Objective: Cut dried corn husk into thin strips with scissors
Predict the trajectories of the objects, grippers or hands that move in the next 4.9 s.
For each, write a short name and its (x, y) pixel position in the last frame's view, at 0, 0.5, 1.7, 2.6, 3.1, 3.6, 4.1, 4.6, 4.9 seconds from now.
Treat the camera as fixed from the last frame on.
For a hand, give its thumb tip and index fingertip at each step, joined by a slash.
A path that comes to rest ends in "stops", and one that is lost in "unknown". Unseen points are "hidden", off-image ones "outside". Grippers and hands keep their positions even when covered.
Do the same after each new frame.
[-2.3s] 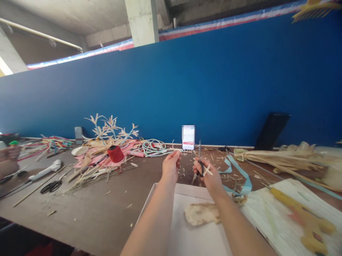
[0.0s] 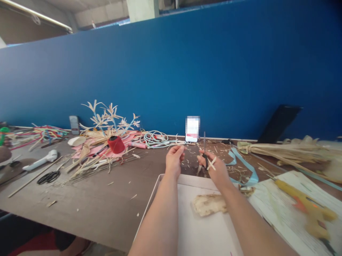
black-handled scissors: (204, 160) (205, 160) (203, 168) stops
small corn husk flower: (179, 144) (184, 144) (185, 146) (196, 147) (201, 149) (201, 149) (205, 150) stops
thin corn husk strip: (211, 164) (209, 167) (210, 157) (199, 161) (201, 162) (207, 162) stops
left hand: (183, 147)/(182, 147) (188, 148)/(187, 149) (189, 150)/(189, 150) (198, 154)/(197, 154) (201, 157)/(201, 157) (199, 153)/(201, 155) (206, 161)/(204, 162) (207, 159)/(205, 163) (206, 157)/(206, 162)
right hand: (199, 157)/(199, 151) (207, 166)/(212, 160) (218, 163)/(211, 149) (202, 154)/(200, 152) (202, 154)/(202, 153) (207, 151)/(206, 152) stops

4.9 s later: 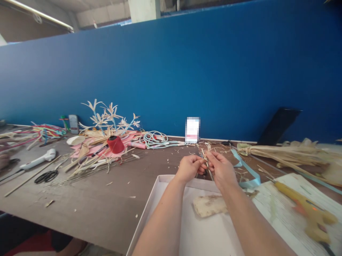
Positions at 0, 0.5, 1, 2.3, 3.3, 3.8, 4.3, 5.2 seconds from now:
small corn husk flower: (207, 149) (205, 150) (204, 149) (153, 127) (135, 121) stops
thin corn husk strip: (207, 164) (207, 164) (205, 164) (204, 156) (203, 154) (207, 163) (208, 163) (204, 154)
left hand: (207, 159)/(206, 163) (202, 155)/(204, 156) (202, 158)/(201, 156) (152, 136)/(152, 136) (127, 155)/(124, 159) (161, 149)/(160, 152) (193, 162)/(195, 163) (190, 156)/(192, 157)
right hand: (208, 152)/(207, 153) (208, 152)/(206, 153) (204, 154)/(203, 153) (200, 161)/(197, 158) (200, 161)/(196, 159) (209, 156)/(208, 152) (215, 155)/(215, 152) (209, 160)/(209, 156)

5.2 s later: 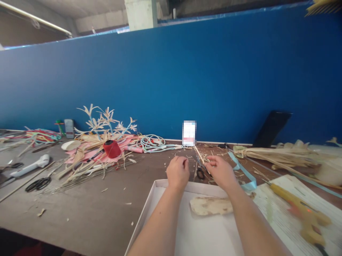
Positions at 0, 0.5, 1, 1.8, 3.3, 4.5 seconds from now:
thin corn husk strip: (201, 158) (186, 156) (181, 154) (176, 154) (183, 163) (181, 168)
left hand: (187, 160)/(188, 161) (186, 155)/(189, 157) (186, 155)/(187, 159) (177, 152)/(180, 153) (201, 165)/(202, 165) (196, 162)/(196, 160)
right hand: (206, 164)/(206, 160) (195, 167)/(190, 166) (193, 169)/(196, 177) (230, 149)/(228, 153) (200, 159)/(195, 158) (211, 156)/(212, 164)

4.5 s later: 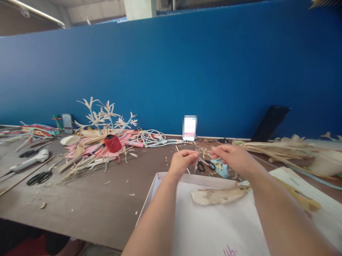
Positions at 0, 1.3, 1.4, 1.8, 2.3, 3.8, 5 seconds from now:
thin corn husk strip: (183, 160) (192, 162) stops
light blue ribbon: (222, 169) (234, 166) (234, 166) (227, 162) (224, 121) (217, 138) (215, 142)
left hand: (198, 154)/(198, 152) (204, 159)/(202, 161) (203, 158)/(201, 161) (204, 158)/(201, 162) (203, 157)/(200, 161) (200, 159)/(200, 160) (201, 160)/(201, 161)

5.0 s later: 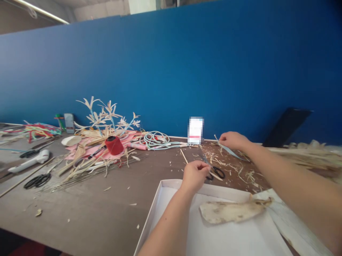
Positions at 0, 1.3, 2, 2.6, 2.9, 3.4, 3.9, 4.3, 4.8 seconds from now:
thin corn husk strip: (200, 167) (201, 169) (199, 166) (200, 167) (200, 167) (199, 167) (199, 166) (190, 164) (190, 165)
light blue ribbon: (229, 150) (260, 159) (260, 159) (260, 159) (260, 159) (249, 156) (244, 158) (239, 169) (230, 170)
corn husk scrap bundle: hidden hidden hidden (229, 172) (224, 170) (230, 143) (228, 136) (213, 144) (196, 148)
left hand: (210, 167)/(210, 169) (211, 168)/(211, 170) (209, 167)/(209, 169) (211, 167)/(210, 169) (211, 168)/(210, 171) (210, 168)/(210, 170) (210, 168)/(210, 169) (217, 171)/(219, 173) (220, 179)/(224, 182)
right hand: (220, 142)/(220, 143) (200, 146)/(199, 148) (228, 157)/(226, 157) (238, 181)/(224, 162) (232, 173)/(228, 170) (232, 145)/(234, 149) (228, 138)/(229, 138) (215, 146)/(215, 147) (200, 149)/(198, 148)

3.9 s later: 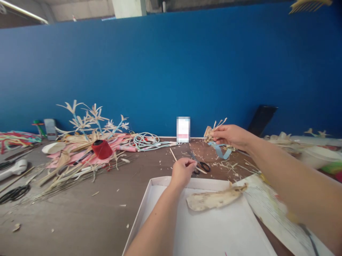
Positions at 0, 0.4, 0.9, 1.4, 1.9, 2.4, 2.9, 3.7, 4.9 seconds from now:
thin corn husk strip: (186, 163) (177, 161) (178, 162) (176, 162) (175, 162) (176, 161) (176, 162) (177, 162) (176, 158)
light blue ribbon: (220, 151) (217, 160) (211, 163) (192, 161) (173, 175) (154, 204) (174, 156) (214, 140) (214, 140)
corn husk scrap bundle: (210, 133) (197, 141) (181, 145) (125, 208) (102, 241) stops
left hand: (196, 163)/(196, 164) (201, 166)/(203, 167) (204, 172)/(208, 175) (207, 170)/(209, 172) (203, 171)/(207, 172) (203, 174)/(206, 177) unknown
right hand: (209, 134)/(211, 134) (198, 143)/(198, 143) (183, 146)/(183, 146) (129, 209)/(125, 203) (117, 223)/(102, 227) (151, 206)/(157, 203) (177, 151)/(181, 153) (219, 161)/(225, 155) (219, 163)/(218, 164)

